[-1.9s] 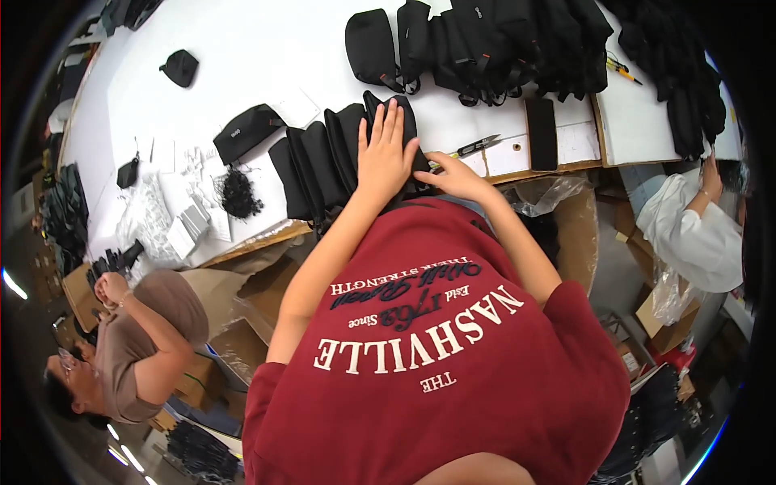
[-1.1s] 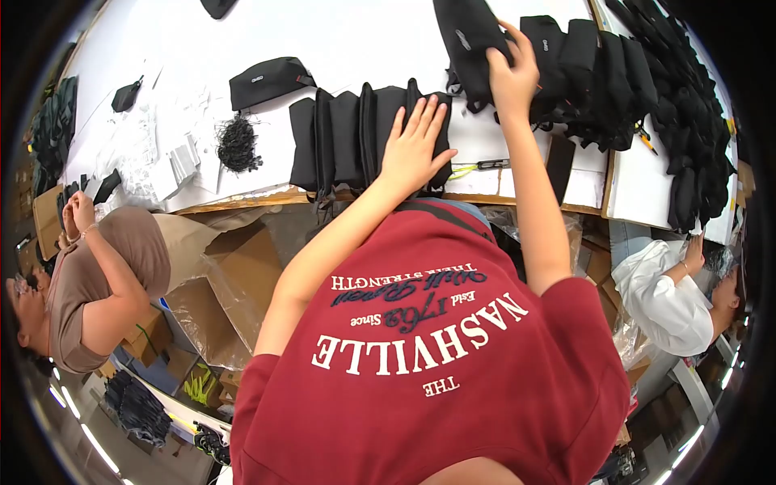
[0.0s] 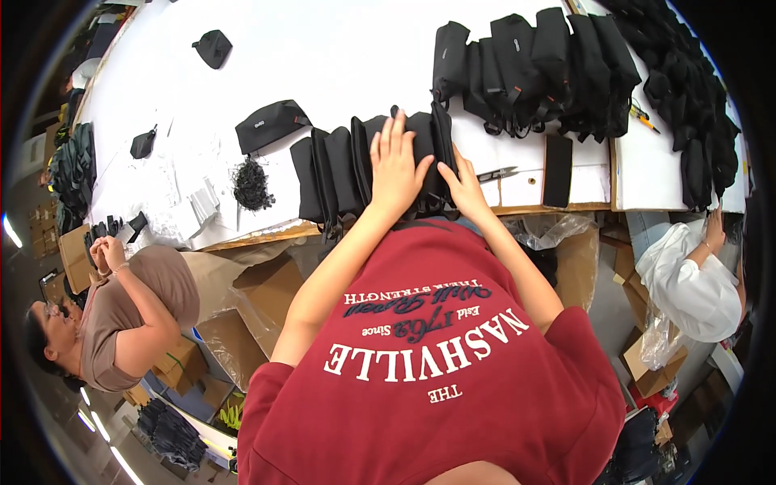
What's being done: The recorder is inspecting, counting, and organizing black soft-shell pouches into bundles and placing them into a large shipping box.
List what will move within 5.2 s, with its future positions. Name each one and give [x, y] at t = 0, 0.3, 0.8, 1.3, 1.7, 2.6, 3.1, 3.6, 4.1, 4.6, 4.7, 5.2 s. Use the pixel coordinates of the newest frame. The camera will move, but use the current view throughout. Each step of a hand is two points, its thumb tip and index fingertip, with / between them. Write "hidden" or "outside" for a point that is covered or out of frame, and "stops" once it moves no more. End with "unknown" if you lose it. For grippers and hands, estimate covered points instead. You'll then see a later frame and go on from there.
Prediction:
black zippered pouch: [450, 59] [450, 59] [469, 70] [467, 145] [461, 152] [462, 150] [474, 156] [449, 154] [456, 156] stops
black zippered pouch: [552, 47] [552, 47] [552, 47] [552, 47] [552, 47] [552, 47] [552, 47] [552, 47] [552, 47] [584, 33] [577, 50] [472, 149]
left hand: [430, 157]/[417, 140] [461, 168]/[457, 134] [470, 172]/[467, 140] [439, 168]/[443, 137] [452, 172]/[448, 143] [462, 170]/[460, 130] [450, 168]/[445, 126] [457, 179]/[462, 142] [456, 175]/[457, 139] stops
right hand: [438, 167]/[452, 143] [468, 168]/[467, 158] [478, 62]/[490, 37] [482, 152]/[480, 129] [468, 163]/[469, 146] [465, 179]/[464, 150] [494, 174]/[487, 152] [456, 160]/[462, 149] [487, 128]/[488, 126] [591, 65]/[601, 41] [597, 108]/[601, 78] [485, 157]/[493, 140]

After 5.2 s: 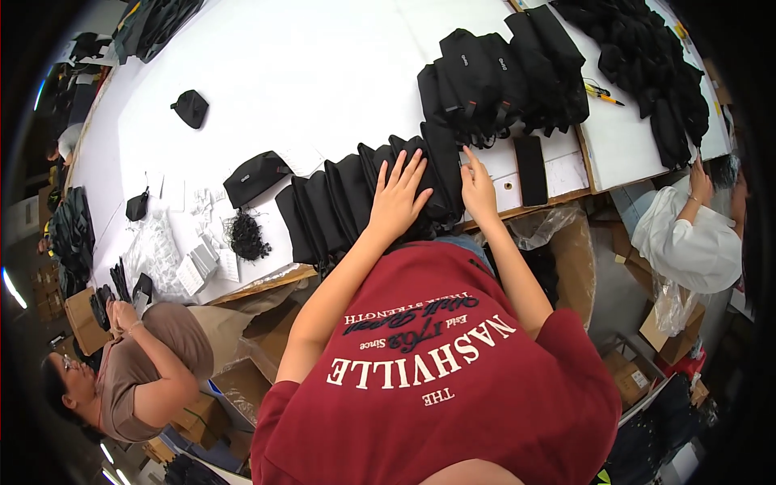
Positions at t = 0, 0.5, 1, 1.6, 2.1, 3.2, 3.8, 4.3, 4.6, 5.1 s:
bundle of black pouches: [366, 198] [365, 201] [365, 198] [371, 198] [338, 222] [271, 375] [264, 339] [276, 335] [270, 342] [271, 344]
left hand: [430, 192]/[424, 161] [292, 222]/[264, 221] [311, 218]/[286, 210] [343, 220]/[320, 209] [318, 261]/[300, 242] [283, 385]/[292, 381] [273, 344]/[284, 341] [279, 343]/[285, 354] [283, 345]/[278, 353] [262, 350]/[261, 348]
right hand: [458, 171]/[463, 152] [447, 172]/[455, 156] [422, 190]/[449, 155] [408, 202]/[436, 170] [394, 231]/[421, 189] [266, 370]/[260, 357] [262, 335]/[251, 327] [271, 321]/[261, 313] [269, 332]/[258, 329] [273, 340]/[262, 334]

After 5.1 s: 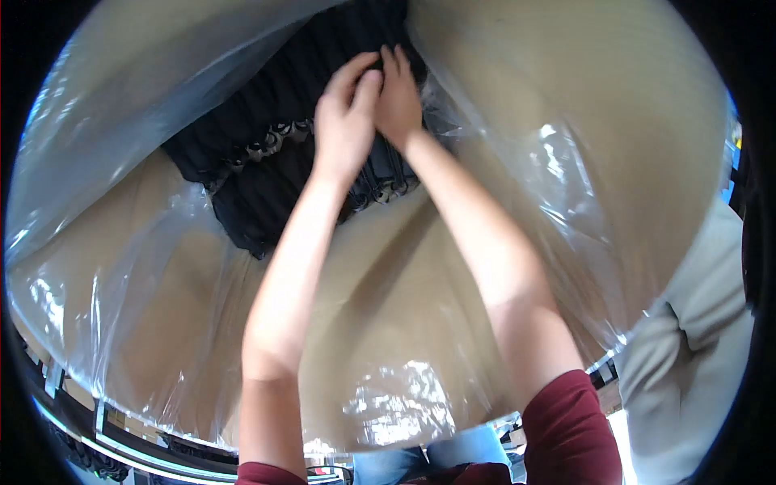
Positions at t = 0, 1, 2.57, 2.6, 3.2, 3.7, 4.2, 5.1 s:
black zippered pouch: hidden hidden hidden hidden hidden [588, 427] [588, 427] [589, 410]
right hand: [367, 78]/[394, 45] [404, 208]/[404, 145] [628, 180]/[669, 123] [638, 180]/[686, 125] outside outside [527, 465]/[532, 458] [585, 423]/[587, 425]

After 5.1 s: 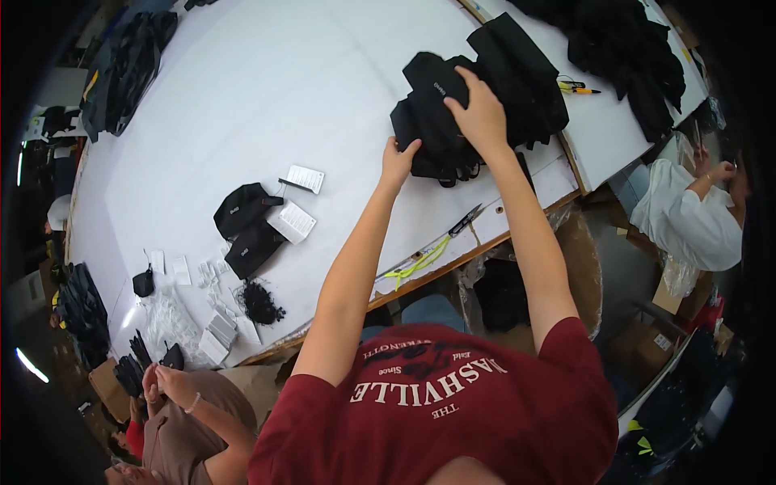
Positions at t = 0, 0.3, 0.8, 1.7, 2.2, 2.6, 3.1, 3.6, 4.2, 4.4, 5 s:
bundle of black pouches: hidden hidden [352, 232] [377, 224] stops
black zippered pouch: [410, 133] [354, 199] [330, 232] [340, 245] stops
black zippered pouch: [436, 91] [404, 177] [365, 228] [361, 216] hidden hidden hidden hidden hidden hidden hidden
black zippered pouch: hidden [433, 132] [433, 132] [384, 212] [380, 219] [380, 219] hidden hidden hidden hidden hidden
black zippered pouch: hidden [474, 103] [474, 103] [474, 103] [472, 101] [458, 104] [393, 219] [393, 219] [393, 219] [393, 219] hidden
black zippered pouch: hidden [504, 82] [504, 82] [504, 82] [504, 82] [504, 82] [504, 82] [517, 62] [408, 211] stops
black zippered pouch: hidden [528, 64] [528, 64] [528, 64] [528, 64] [528, 64] [528, 64] [538, 54] [429, 185] [433, 186] [428, 193]
left hand: [418, 141]/[407, 142] [366, 208]/[347, 197] [370, 232]/[338, 212] [388, 224]/[376, 199] [384, 225]/[373, 201] [384, 222]/[371, 198] [392, 215]/[372, 192] [395, 211]/[377, 188] [407, 210]/[370, 187] [409, 208]/[378, 184] [437, 218]/[428, 190]
right hand: [451, 101]/[465, 71] [420, 181]/[416, 168] [382, 238]/[376, 216] [392, 244]/[394, 211] [470, 120]/[477, 77] [457, 134]/[464, 96] [450, 156]/[448, 136] [525, 72]/[531, 53] [427, 213]/[431, 188] [453, 194]/[440, 175] [459, 155]/[465, 127]

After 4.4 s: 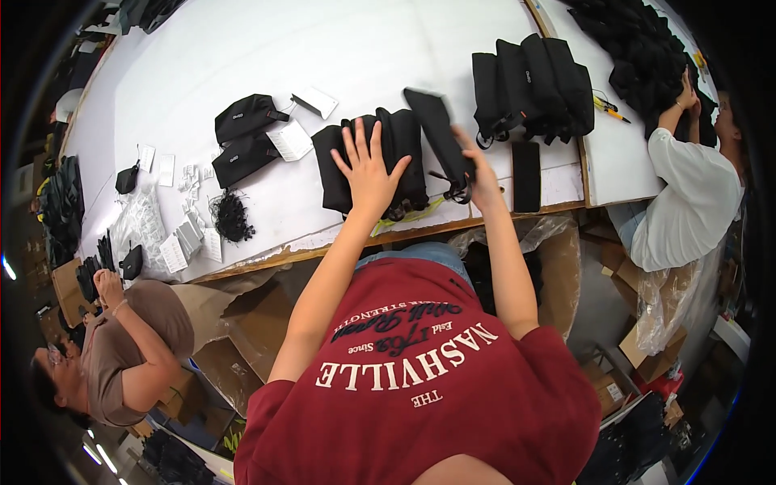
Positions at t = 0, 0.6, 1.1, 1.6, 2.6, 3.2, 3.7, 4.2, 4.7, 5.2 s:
black zippered pouch: [487, 93] [490, 88] [452, 136] [449, 136] [449, 136] hidden hidden hidden hidden hidden
black zippered pouch: [513, 79] [513, 79] [513, 79] [514, 80] [458, 139] [444, 139] [445, 144] hidden hidden hidden
black zippered pouch: hidden hidden hidden hidden [479, 88] [479, 88] [474, 85] [464, 135] [465, 145] [465, 145]
black zippered pouch: hidden hidden hidden hidden [513, 76] [513, 76] [513, 76] [513, 76] [512, 75] [508, 137]
left hand: [409, 157]/[385, 124] [434, 174]/[433, 145] [445, 166]/[445, 133] [454, 163]/[459, 133] [450, 157]/[445, 121] [432, 163]/[428, 129] [448, 156]/[453, 128] [450, 148]/[455, 118] [462, 158]/[465, 128] [296, 167]/[268, 158]
right hand: [456, 159]/[449, 138] [474, 122]/[487, 97] [452, 174]/[465, 143] [509, 94]/[522, 78] [456, 144]/[460, 127] [441, 144]/[443, 136] [463, 126]/[476, 111] [476, 155]/[480, 135] [516, 99]/[530, 82] [503, 146]/[515, 148]

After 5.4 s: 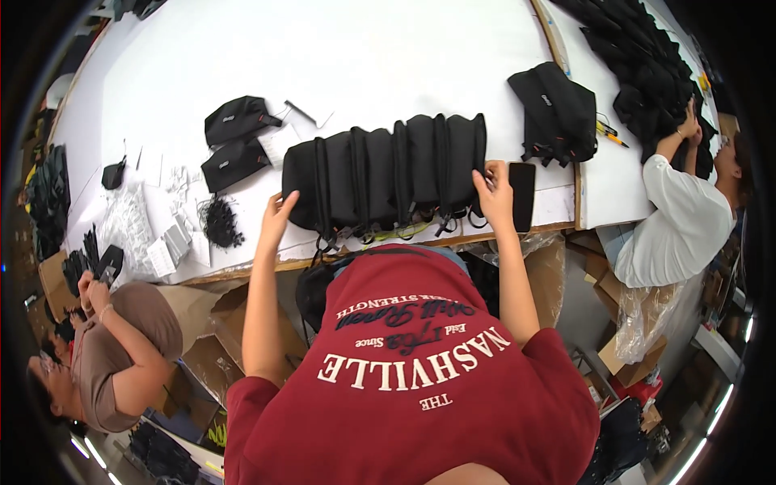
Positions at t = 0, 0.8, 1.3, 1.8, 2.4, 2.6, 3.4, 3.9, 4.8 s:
bundle of black pouches: [384, 176] [359, 190] [219, 367] [235, 379] [274, 351] [266, 353] [265, 351] [270, 349] [272, 347]
black zippered pouch: [301, 186] [280, 202] [206, 394] [237, 402] hidden hidden hidden hidden hidden
left hand: [297, 193]/[284, 192] [342, 228]/[327, 203] [247, 378]/[232, 357] [251, 380]/[253, 378] [286, 354]/[290, 360] [262, 347]/[259, 349] [257, 338]/[256, 337] [268, 328]/[259, 323] [269, 326]/[263, 325]
right hand: [476, 173]/[486, 166] [418, 208]/[438, 183] [269, 351]/[262, 316] [242, 366]/[240, 351] [279, 338]/[268, 323] [279, 333]/[267, 321] [279, 330]/[265, 317] [284, 325]/[269, 319] [285, 327]/[278, 315]

